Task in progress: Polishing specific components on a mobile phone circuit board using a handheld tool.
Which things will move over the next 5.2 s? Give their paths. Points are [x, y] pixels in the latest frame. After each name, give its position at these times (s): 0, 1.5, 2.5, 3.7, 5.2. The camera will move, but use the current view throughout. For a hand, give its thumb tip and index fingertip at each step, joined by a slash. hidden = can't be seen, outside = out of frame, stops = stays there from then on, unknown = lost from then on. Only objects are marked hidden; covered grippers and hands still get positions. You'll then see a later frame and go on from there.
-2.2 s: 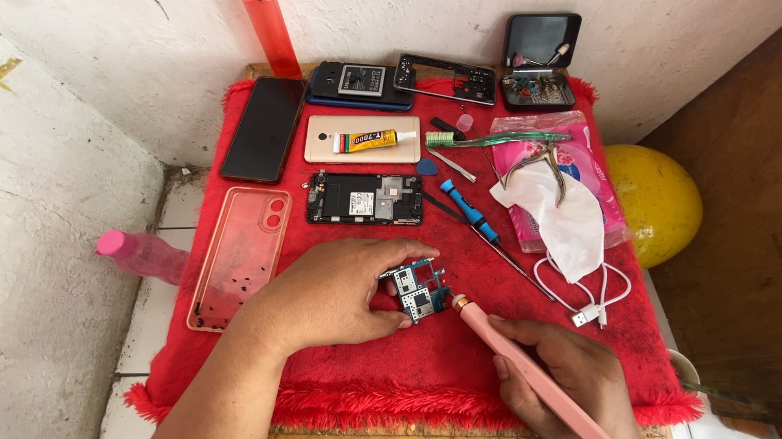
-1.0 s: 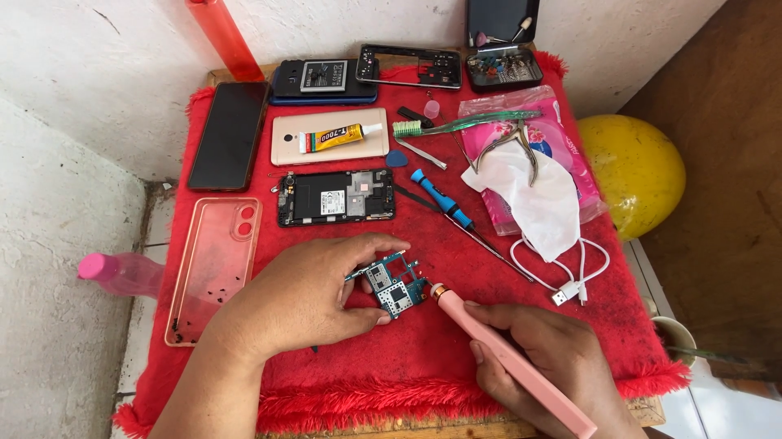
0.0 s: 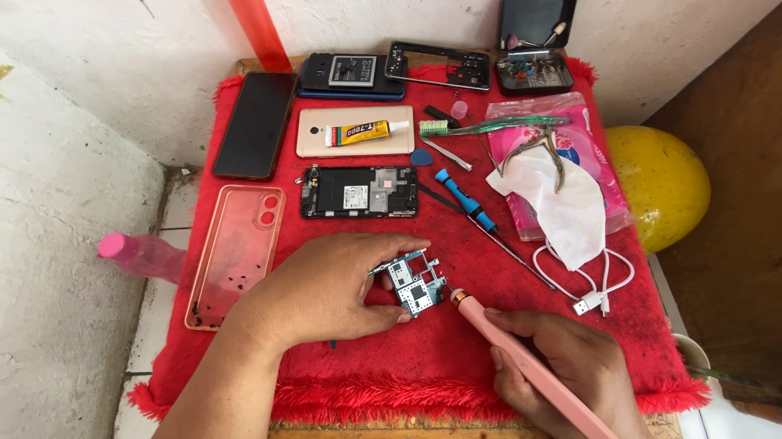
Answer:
left hand: [405, 320]/[430, 246] [399, 317]/[430, 248] [395, 317]/[430, 246] [400, 315]/[414, 239] [398, 315]/[415, 243]

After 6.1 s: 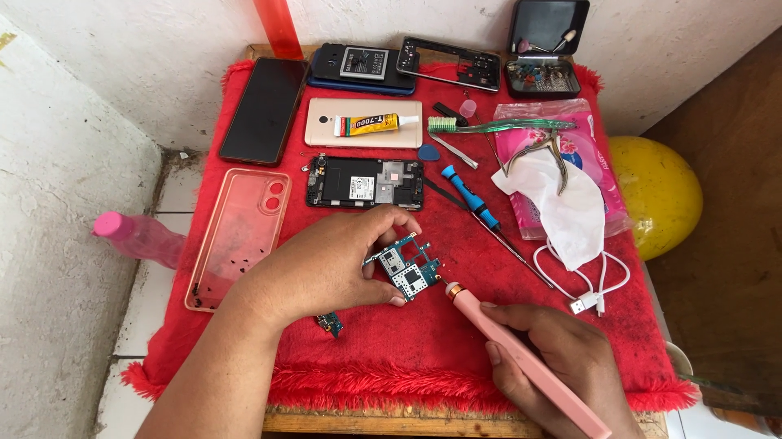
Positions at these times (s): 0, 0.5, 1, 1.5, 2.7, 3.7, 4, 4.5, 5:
phone circuit board with metal shields: [407, 267] [414, 246] [417, 257] [419, 258] [416, 256] [415, 260] [414, 258] stops
pink handheld rotary polishing pen: [525, 359] [539, 346] [529, 365] [526, 361] [518, 347] [519, 350] [518, 353] [517, 358] [515, 351]
left hand: [401, 307]/[419, 240] [403, 285]/[428, 207] [415, 300]/[431, 218] [415, 299]/[434, 215] [412, 299]/[430, 215] [402, 296]/[431, 218] [404, 297]/[433, 218] [409, 301]/[429, 218] [402, 305]/[431, 226]
right hand: [489, 350]/[487, 310] [489, 365]/[513, 292] [484, 349]/[492, 315] [472, 345]/[483, 306] [483, 348]/[486, 310] stops

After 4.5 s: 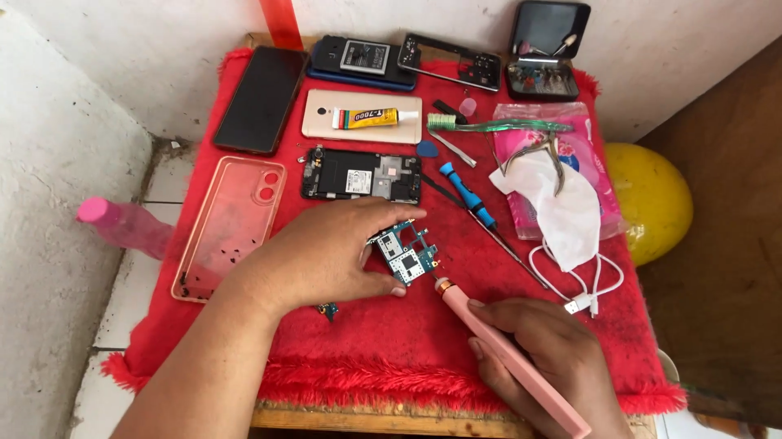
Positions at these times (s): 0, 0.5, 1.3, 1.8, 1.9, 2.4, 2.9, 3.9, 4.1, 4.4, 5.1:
phone circuit board with metal shields: [406, 252] [403, 253] [421, 259] [418, 268] stops
pink handheld rotary polishing pen: [510, 356] [508, 349] [562, 271] [554, 275] [555, 272] [550, 270] stops
left hand: [402, 296]/[425, 213] [396, 300]/[427, 221] [412, 297]/[431, 221] [417, 313]/[415, 228] [419, 309]/[411, 230] [416, 308]/[415, 235] [413, 307]/[421, 236] [409, 317]/[417, 237] stops
right hand: [473, 350]/[472, 310] [472, 347]/[476, 309] [497, 280]/[476, 262] [490, 265]/[481, 267] [489, 262]/[483, 264] [481, 266]/[484, 271] [478, 266]/[481, 270] stops

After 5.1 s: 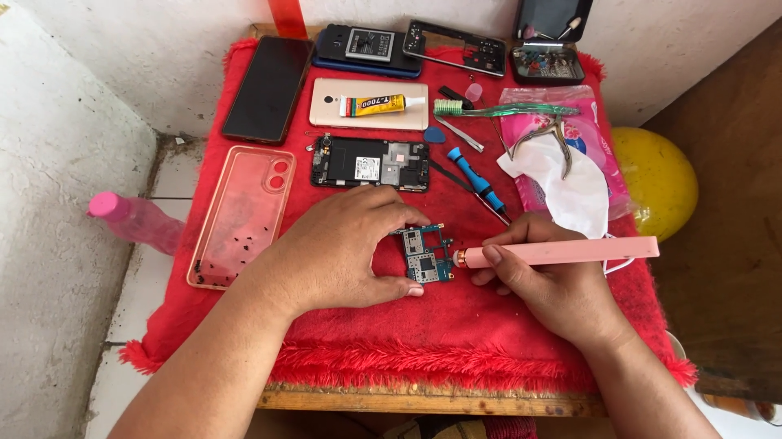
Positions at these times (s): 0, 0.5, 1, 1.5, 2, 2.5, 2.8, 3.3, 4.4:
right hand: [489, 251]/[485, 254] [477, 270]/[473, 248] [479, 264]/[470, 257] [474, 265]/[471, 258] stops

